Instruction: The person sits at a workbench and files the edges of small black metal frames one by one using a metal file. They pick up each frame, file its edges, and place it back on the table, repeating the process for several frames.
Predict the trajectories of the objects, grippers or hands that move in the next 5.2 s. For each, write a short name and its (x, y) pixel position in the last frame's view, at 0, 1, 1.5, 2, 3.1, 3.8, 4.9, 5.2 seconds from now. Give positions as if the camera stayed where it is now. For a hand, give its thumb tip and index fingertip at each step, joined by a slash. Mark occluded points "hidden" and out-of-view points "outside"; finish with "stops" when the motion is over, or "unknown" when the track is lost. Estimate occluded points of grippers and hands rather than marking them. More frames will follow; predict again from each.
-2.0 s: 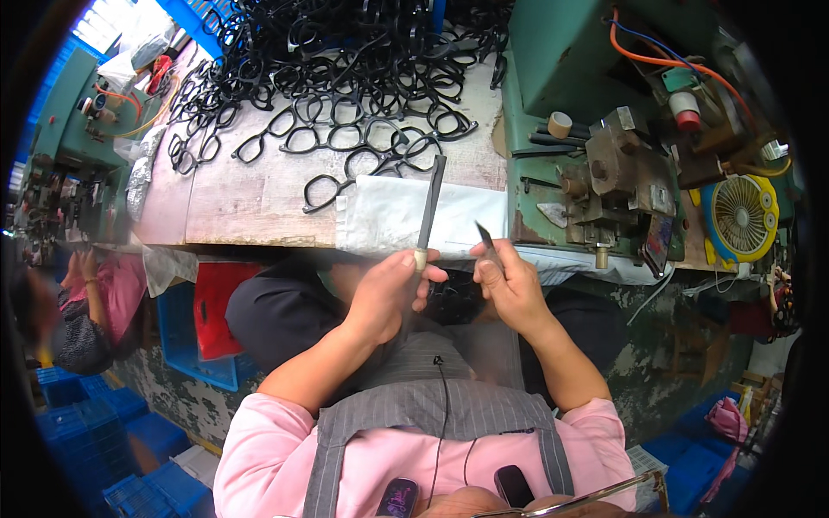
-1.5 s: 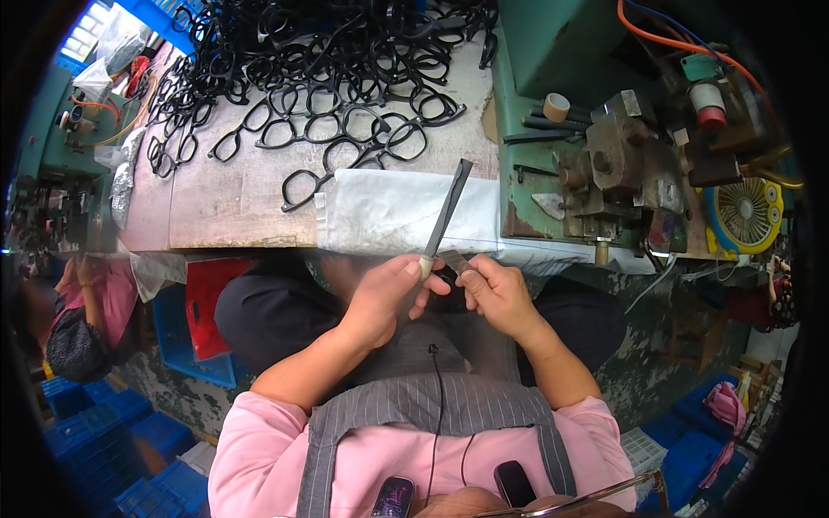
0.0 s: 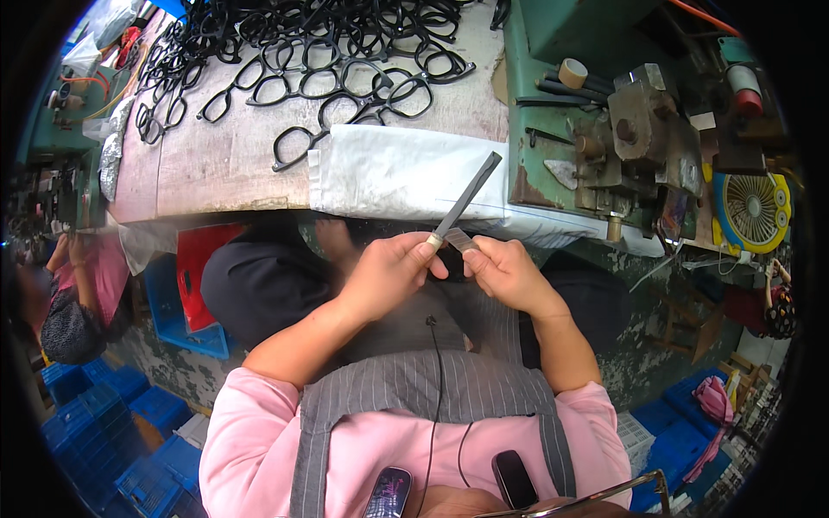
gray sandpaper sleeve: (469, 194) (459, 176) (469, 186) (472, 188) (471, 185) (468, 193) (461, 187) (460, 189)
flat steel blade: (464, 245) (466, 235) (466, 240) (466, 241) (477, 230) (467, 244) (456, 241) (457, 240)
left hand: (432, 245)/(445, 245) (427, 232)/(446, 237) (432, 241)/(447, 243) (434, 243)/(442, 238) (435, 242)/(446, 241) (434, 247)/(443, 243) (428, 243)/(427, 228) (430, 249)/(428, 233)
right hand: (465, 254)/(473, 265) (467, 244)/(473, 263) (467, 249)/(475, 266) (466, 251)/(474, 267) (476, 235)/(476, 259) (466, 256)/(476, 268) (457, 253)/(462, 279) (458, 248)/(464, 265)

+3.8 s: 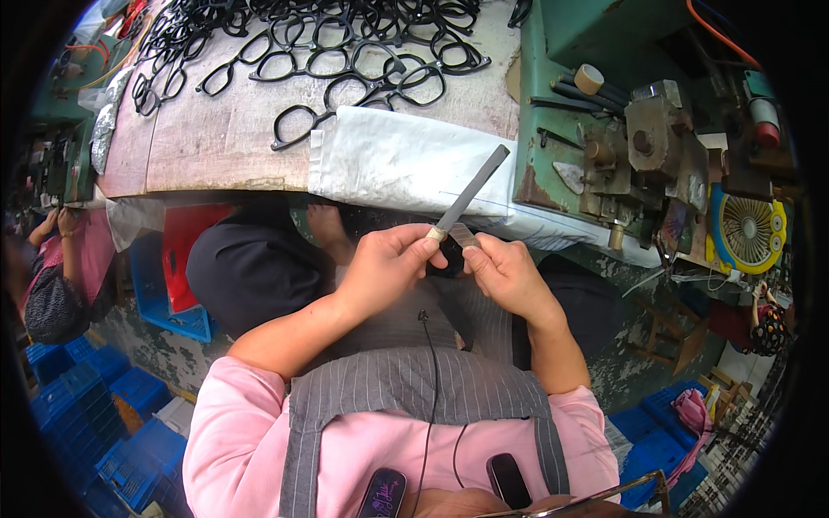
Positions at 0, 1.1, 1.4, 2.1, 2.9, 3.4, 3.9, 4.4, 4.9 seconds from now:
gray sandpaper sleeve: (473, 188) (466, 181) (465, 183) (473, 181) (475, 182) (480, 193) (465, 172) (477, 173) (478, 177)
left hand: (434, 240)/(442, 237) (428, 236)/(428, 221) (430, 242)/(428, 226) (428, 236)/(425, 211) (433, 240)/(422, 218) (435, 249)/(430, 220) (434, 246)/(434, 220) (429, 238)/(441, 223) (431, 239)/(442, 231)
right hand: (466, 252)/(474, 265) (457, 248)/(460, 275) (458, 243)/(462, 261) (457, 244)/(457, 271) (460, 249)/(460, 272) (457, 257)/(458, 278) (469, 242)/(466, 263) stops

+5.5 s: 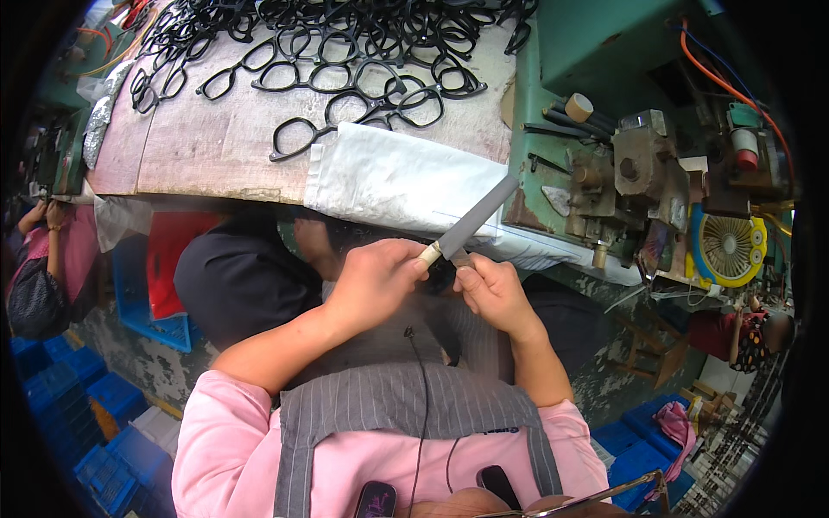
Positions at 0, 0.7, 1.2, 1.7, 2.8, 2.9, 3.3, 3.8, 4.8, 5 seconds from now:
gray sandpaper sleeve: (478, 215) (466, 211) (463, 209) (464, 204) (462, 215) (467, 215) (466, 211) (461, 208) (459, 200) (456, 200)
right hand: (459, 268)/(460, 287) (453, 268)/(451, 295) (449, 267)/(453, 288) (455, 262)/(456, 285) (451, 265)/(452, 288) (450, 268)/(451, 291) (451, 267)/(451, 295) (448, 266)/(446, 293) (452, 260)/(448, 283) (447, 261)/(443, 288)

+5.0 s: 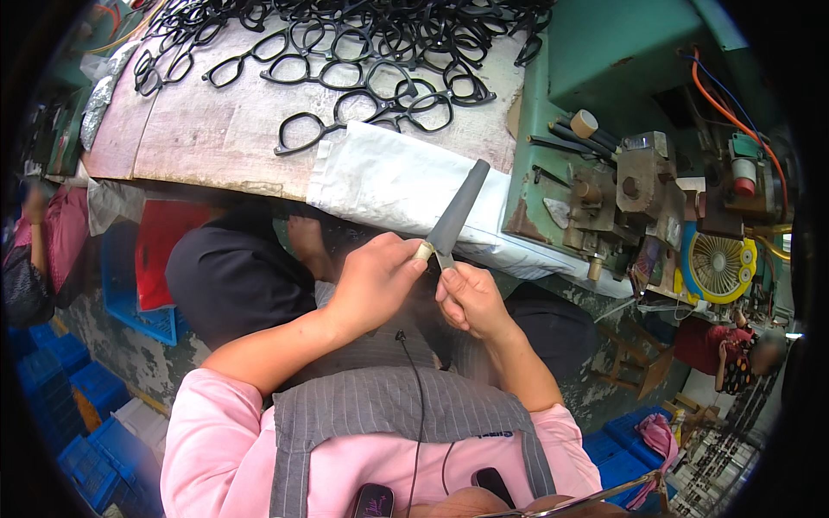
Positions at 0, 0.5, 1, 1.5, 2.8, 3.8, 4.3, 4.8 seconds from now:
metal file with taped band: (424, 253) (422, 246) (429, 248) (434, 262) (416, 236) (436, 253) (430, 268) (429, 270)
gray sandpaper sleeve: (459, 207) (454, 201) (462, 203) (463, 217) (444, 182) (467, 204) (478, 225) (485, 235)
flat steel blade: (447, 262) (447, 254) (461, 272) (441, 286) (477, 241) (459, 266) (451, 277) (456, 283)
left hand: (419, 263)/(424, 244) (416, 252)/(418, 242) (424, 255)/(427, 251) (432, 276)/(430, 259) (410, 238)/(424, 240) (426, 259)/(432, 254) (424, 271)/(435, 268) (426, 278)/(429, 268)
right hand: (446, 267)/(440, 294) (447, 263)/(441, 287) (448, 258)/(457, 248) (449, 265)/(454, 259) (469, 252)/(459, 251) (479, 276)/(457, 263) (446, 293)/(456, 272) (452, 296)/(467, 274)

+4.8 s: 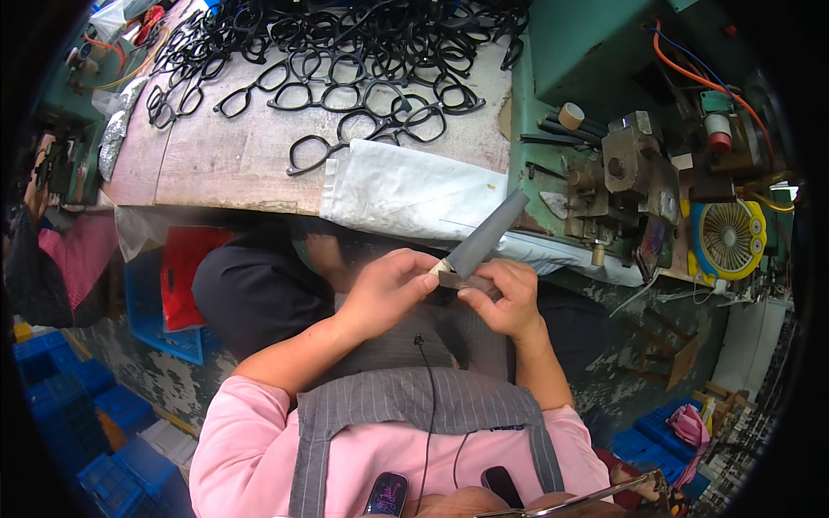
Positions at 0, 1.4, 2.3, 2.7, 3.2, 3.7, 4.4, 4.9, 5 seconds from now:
metal file with taped band: (438, 271) (435, 264) (439, 271) (414, 243) (407, 245) (407, 238) (402, 242) (397, 241) (394, 240)
gray sandpaper sleeve: (487, 233) (473, 224) (484, 221) (446, 183) (440, 185) (437, 182) (454, 187) (493, 54) (493, 54)
flat steel blade: (464, 281) (462, 273) (459, 272) (430, 233) (424, 230) (429, 217) (462, 176) (487, 123) (486, 131)
left hand: (435, 277)/(438, 269) (437, 277)/(430, 262) (434, 279)/(446, 267) (410, 249)/(418, 243) (402, 253)/(411, 244) (403, 252)/(411, 238) (396, 258)/(400, 239) (392, 257)/(393, 240) (390, 254)/(393, 240)
right hand: (462, 293)/(474, 271) (479, 302)/(450, 261) (467, 282)/(463, 276) (442, 234)/(438, 233) (437, 227)/(436, 225) (445, 211)/(443, 210) (464, 163)/(462, 169) (497, 134)/(491, 144) (493, 147)/(488, 153)

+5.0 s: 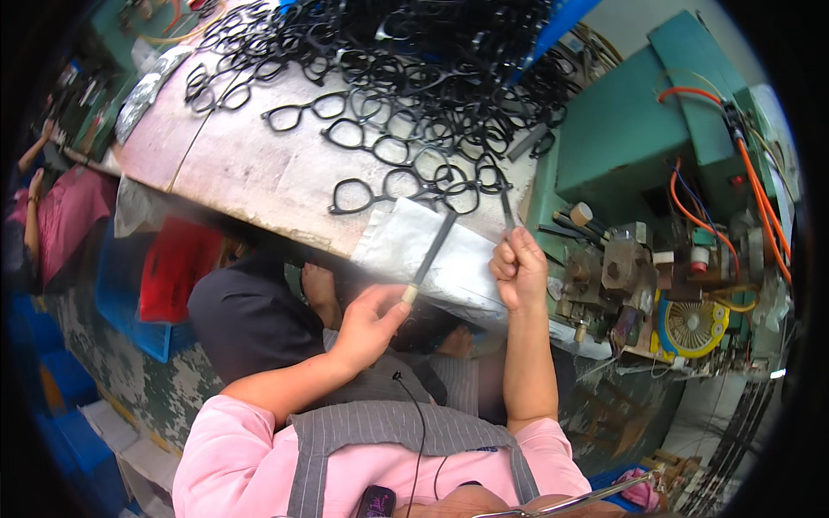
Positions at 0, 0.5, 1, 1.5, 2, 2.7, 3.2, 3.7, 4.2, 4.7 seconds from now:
metal file with taped band: (409, 294) (412, 276) (419, 285) (405, 281) (405, 290) (451, 334) (477, 310) (465, 311) (474, 320) (459, 329)
flat steel blade: (508, 212) (537, 288) (533, 275) (546, 276) (556, 280) stops
black eyeglass frame: (431, 174) (431, 174) (431, 174) (431, 174) (431, 174) (431, 174) (414, 165) (393, 155) (431, 290) (431, 291)
left hand: (405, 306)/(407, 293) (412, 287)/(412, 275) (414, 294)/(415, 282) (402, 291)/(403, 280) (402, 301)/(402, 289) (436, 354)/(438, 333) (392, 159)/(397, 146) (395, 152)/(385, 156) (409, 310)/(406, 305) (411, 308)/(413, 303)
right hand: (514, 230)/(507, 234) (517, 308)/(539, 278) (530, 299)/(542, 270) (530, 315)/(542, 293) (519, 326)/(546, 310) (432, 352)/(432, 327) (463, 331)/(458, 319) (454, 323)/(445, 316) (465, 330)/(461, 316) (456, 343)/(460, 321)

